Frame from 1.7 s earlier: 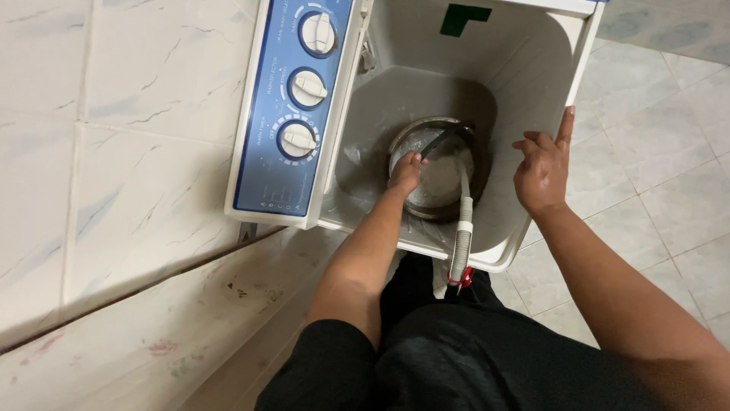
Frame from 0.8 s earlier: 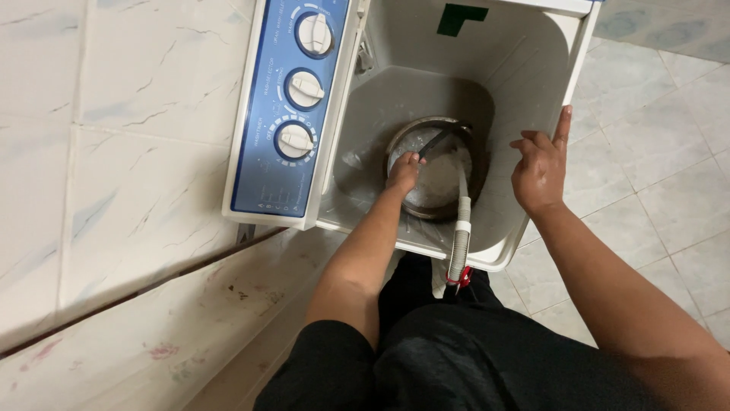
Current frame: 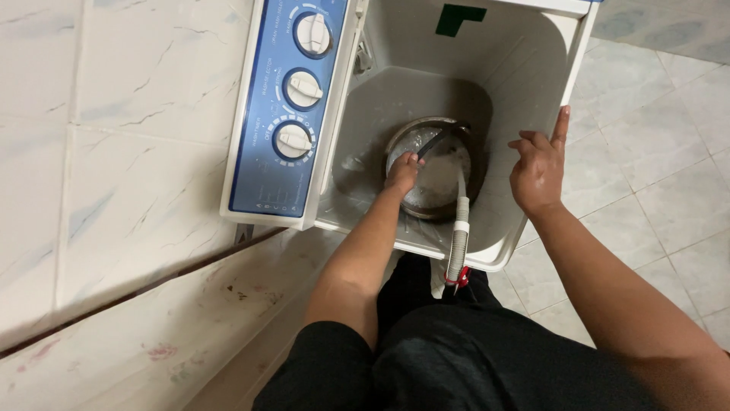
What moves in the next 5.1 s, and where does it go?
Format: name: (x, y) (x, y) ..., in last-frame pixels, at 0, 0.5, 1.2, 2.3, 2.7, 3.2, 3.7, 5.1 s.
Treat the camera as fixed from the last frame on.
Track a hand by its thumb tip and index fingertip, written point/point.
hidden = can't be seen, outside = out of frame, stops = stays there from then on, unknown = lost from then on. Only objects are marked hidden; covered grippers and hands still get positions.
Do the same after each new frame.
brown bucket with black handle: (431, 168) (431, 169) (431, 168) (431, 168) (431, 168) (431, 166) (429, 163) (449, 116)
left hand: (412, 156)/(423, 163) (412, 155)/(423, 162) (412, 156)/(423, 163) (413, 157)/(423, 164) (422, 164)/(421, 159) (420, 174)/(418, 161) (400, 203)/(396, 192) (396, 204)/(395, 211)
right hand: (528, 157)/(513, 148) (528, 156)/(512, 148) (528, 156)/(513, 148) (528, 156)/(512, 148) (529, 154)/(514, 144) (453, 148)/(435, 137) (440, 166)/(436, 158) (462, 76)/(470, 97)

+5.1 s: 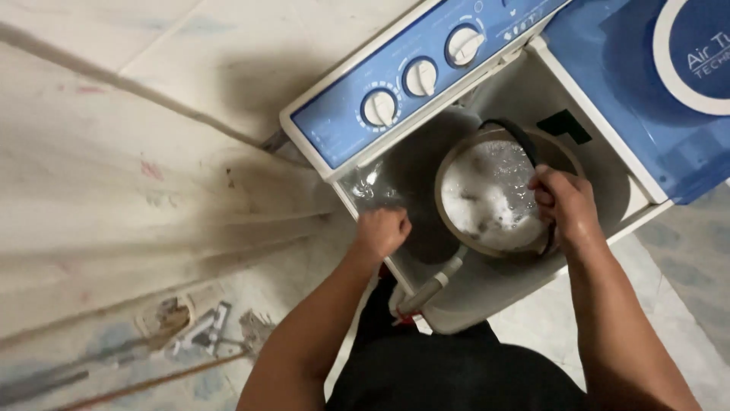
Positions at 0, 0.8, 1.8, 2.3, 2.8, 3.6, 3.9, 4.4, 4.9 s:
brown bucket with black handle: (504, 192) (688, 246) (726, 267) outside outside outside outside outside outside
left hand: (405, 224)/(399, 228) (404, 219)/(396, 224) (494, 237)/(503, 248) (644, 310)/(600, 276) outside outside outside outside outside
right hand: (540, 172)/(531, 191) outside outside outside unknown

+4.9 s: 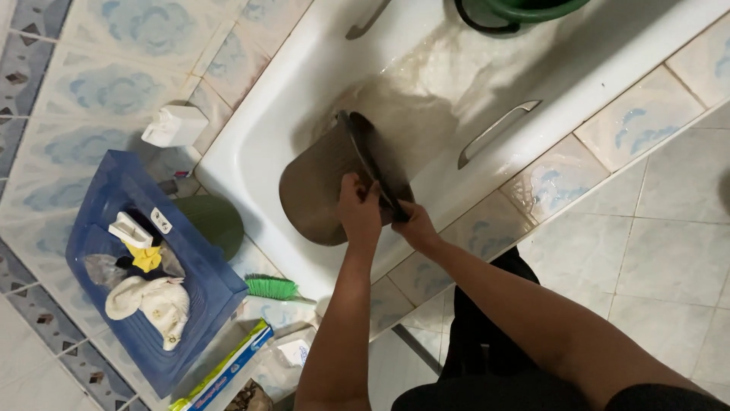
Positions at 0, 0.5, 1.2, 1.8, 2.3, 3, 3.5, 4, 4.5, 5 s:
brown bucket with black handle: (340, 183) (321, 173) (371, 166) (389, 152) (408, 149) (410, 184) outside outside outside outside
green bucket with black handle: (522, 9) (522, 9) outside outside outside outside hidden hidden hidden hidden
left hand: (373, 183)/(365, 186) (399, 167)/(375, 159) (353, 226)/(346, 225) (379, 227)/(372, 236) (398, 232)/(390, 235) (414, 284)/(397, 284) outside outside outside outside
right hand: (392, 226)/(386, 215) (389, 226)/(391, 216) (577, 25)/(579, 22) outside unknown

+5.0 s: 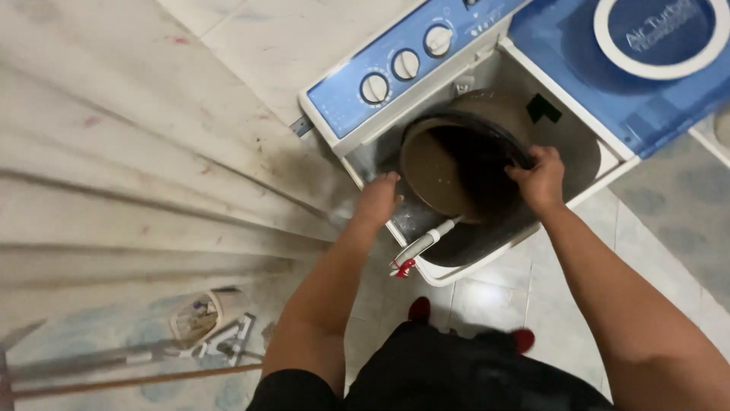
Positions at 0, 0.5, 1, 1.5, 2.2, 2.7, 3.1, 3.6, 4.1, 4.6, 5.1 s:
brown bucket with black handle: (470, 162) (459, 200) (456, 200) (449, 221) (458, 186) (482, 178) (471, 193) (453, 206) (447, 211) (456, 202) (457, 203)
left hand: (399, 198)/(397, 180) (406, 195)/(397, 184) (400, 190)/(396, 189) (392, 177)/(388, 177) (394, 169)/(390, 173) stops
right hand: (511, 170)/(527, 155) (503, 192)/(517, 181) (502, 199)/(510, 202) (500, 240)/(495, 243) (493, 185)/(505, 179) (495, 200)/(499, 206) (478, 225)/(484, 225) (471, 211)/(472, 226) (484, 217)/(484, 224) stops

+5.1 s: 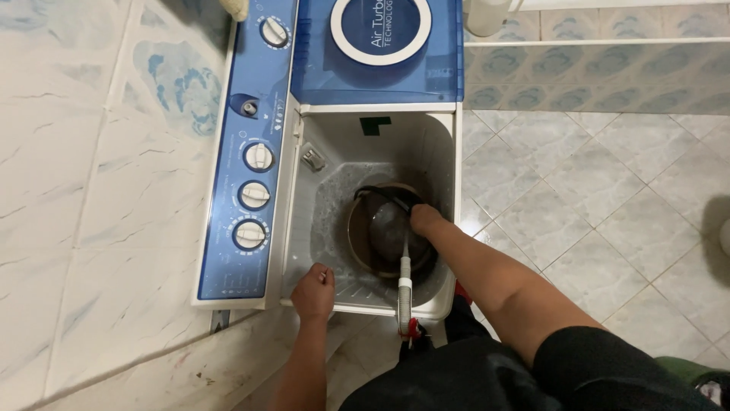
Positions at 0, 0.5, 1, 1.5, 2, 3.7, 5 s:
left hand: (327, 272)/(328, 278) (327, 273)/(327, 277) (329, 272)/(329, 275) (331, 273)/(330, 277) (330, 274)/(330, 278) outside outside

